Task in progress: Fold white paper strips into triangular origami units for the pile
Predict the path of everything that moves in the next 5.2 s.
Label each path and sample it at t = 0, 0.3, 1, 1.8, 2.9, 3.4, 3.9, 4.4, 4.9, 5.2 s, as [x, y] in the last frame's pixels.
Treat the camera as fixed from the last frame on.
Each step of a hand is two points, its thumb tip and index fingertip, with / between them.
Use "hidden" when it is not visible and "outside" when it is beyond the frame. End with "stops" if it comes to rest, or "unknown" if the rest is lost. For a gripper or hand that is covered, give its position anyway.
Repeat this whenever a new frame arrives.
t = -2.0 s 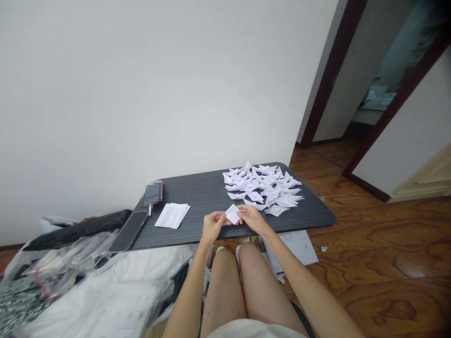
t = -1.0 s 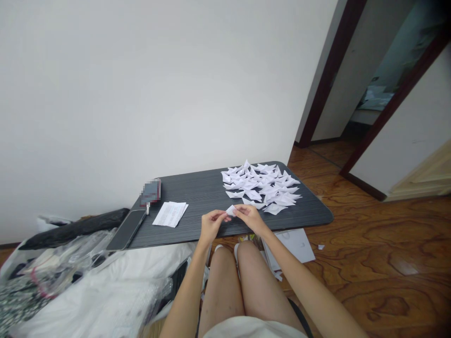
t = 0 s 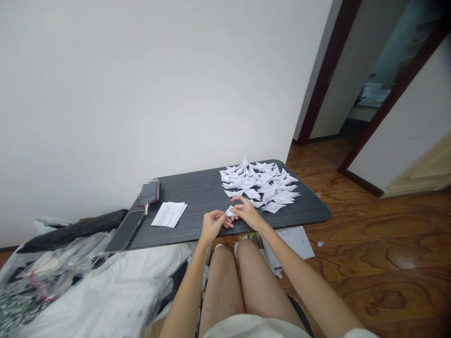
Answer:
left hand: [228, 214]/[230, 218] [228, 212]/[229, 216] [227, 209]/[228, 213] [225, 210]/[225, 207] [227, 212]/[226, 205] [227, 212]/[224, 206] [227, 213]/[227, 210] stops
right hand: [231, 210]/[232, 203] [231, 209]/[230, 203] [230, 209]/[228, 205] [233, 207]/[228, 202] [229, 211]/[226, 207] [229, 210]/[229, 206] [232, 212]/[229, 209] [233, 211]/[227, 211] [232, 212]/[229, 205] [234, 210]/[231, 206]

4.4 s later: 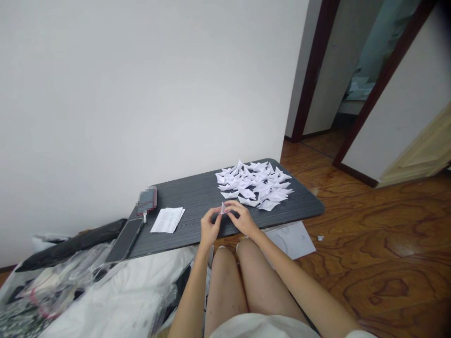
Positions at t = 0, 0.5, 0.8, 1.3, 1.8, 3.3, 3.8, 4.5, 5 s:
right hand: [229, 213]/[223, 213] [228, 214]/[225, 206] [230, 212]/[227, 208] [230, 211]/[227, 206] [228, 212]/[226, 209] [227, 214]/[228, 212] [226, 212]/[224, 204] [225, 210]/[221, 205] [225, 215]/[220, 205]

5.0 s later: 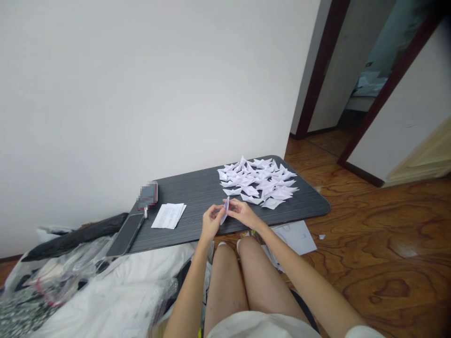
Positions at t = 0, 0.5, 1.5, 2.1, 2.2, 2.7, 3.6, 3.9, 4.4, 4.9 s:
folded white origami paper: [225, 210] [228, 210] [229, 213] [226, 210] [226, 209] [225, 211] [224, 214] [223, 215] [222, 220] [224, 216]
left hand: [225, 209]/[226, 210] [225, 210]/[227, 205] [227, 214]/[225, 206] [223, 211]/[221, 204] [223, 211]/[221, 204] [221, 209]/[223, 211] [228, 219]/[228, 210] [227, 222]/[228, 213] [224, 226]/[225, 215] [222, 217]/[226, 213]
right hand: [227, 212]/[222, 202] [231, 207]/[224, 202] [229, 208]/[227, 207] [226, 211]/[226, 212] [226, 211]/[227, 212] [226, 215]/[226, 212] [233, 209]/[226, 212] [231, 215]/[224, 216] [225, 221]/[221, 218] [223, 212]/[221, 214]

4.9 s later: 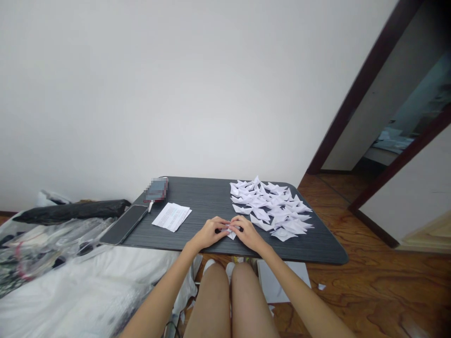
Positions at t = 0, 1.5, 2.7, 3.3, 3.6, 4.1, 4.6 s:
folded white origami paper: [231, 232] [230, 228] [230, 231] [227, 230] [227, 230] [222, 234] [231, 227]
left hand: [229, 233]/[234, 230] [222, 224]/[222, 228] [223, 225]/[223, 229] [221, 226]/[224, 230] [217, 235]/[225, 232] [225, 257]/[224, 239] [225, 229]/[226, 234]
right hand: [231, 228]/[228, 230] [229, 223]/[233, 227] [230, 228]/[233, 228] [227, 226]/[230, 223] [240, 233]/[231, 233] [230, 258]/[222, 237] [232, 228]/[232, 233]

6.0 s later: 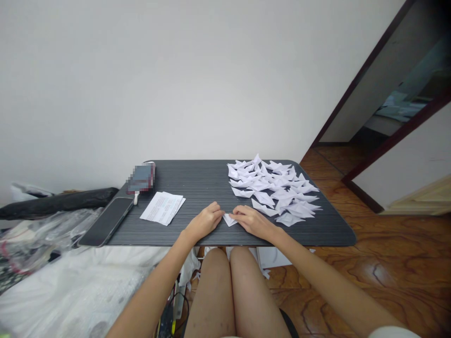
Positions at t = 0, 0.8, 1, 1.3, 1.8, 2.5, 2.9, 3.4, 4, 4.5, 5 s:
folded white origami paper: [230, 220] [226, 225] [226, 226] [226, 225] [229, 227] [229, 225] [229, 213] [232, 205] [234, 204] [236, 205] [236, 207]
left hand: [223, 216]/[226, 218] [219, 226]/[228, 219] [217, 228]/[227, 218] [219, 228]/[228, 219] [226, 230]/[227, 221] [227, 230]/[230, 215] [225, 215]/[229, 207] [227, 204]/[230, 201] [230, 210]/[233, 201] [234, 209]/[235, 205] [234, 210]/[234, 210]
right hand: [237, 219]/[228, 219] [232, 227]/[227, 227] [233, 234]/[224, 225] [235, 251]/[229, 231] [242, 237]/[234, 220] [239, 228]/[231, 221] [237, 211]/[234, 207] [240, 195]/[237, 196] [238, 196]/[234, 202] [241, 194]/[235, 200] [238, 197]/[236, 207]

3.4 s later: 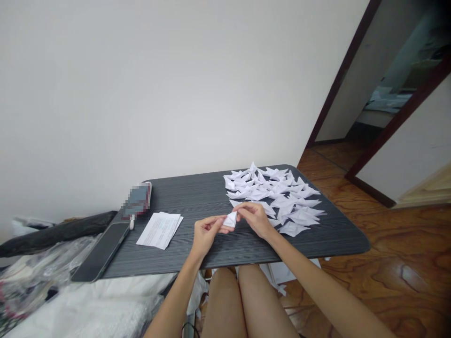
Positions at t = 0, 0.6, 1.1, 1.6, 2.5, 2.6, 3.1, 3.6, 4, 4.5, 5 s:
left hand: [224, 220]/[229, 217] [229, 226]/[231, 216] [232, 225]/[234, 220] [233, 226]/[234, 226] [228, 225]/[229, 220] [228, 226]/[228, 214] [227, 227]/[230, 214] [224, 225]/[229, 223] [227, 224]/[229, 219] [227, 226]/[230, 226] [221, 222]/[226, 222]
right hand: [237, 210]/[234, 211] [235, 210]/[233, 216] [238, 208]/[234, 215] [235, 211]/[236, 222] [230, 227]/[229, 225] [230, 228]/[229, 226] [232, 221]/[230, 221] [235, 224]/[233, 223] [233, 222]/[231, 219] [234, 222]/[229, 223] [236, 217]/[232, 219]

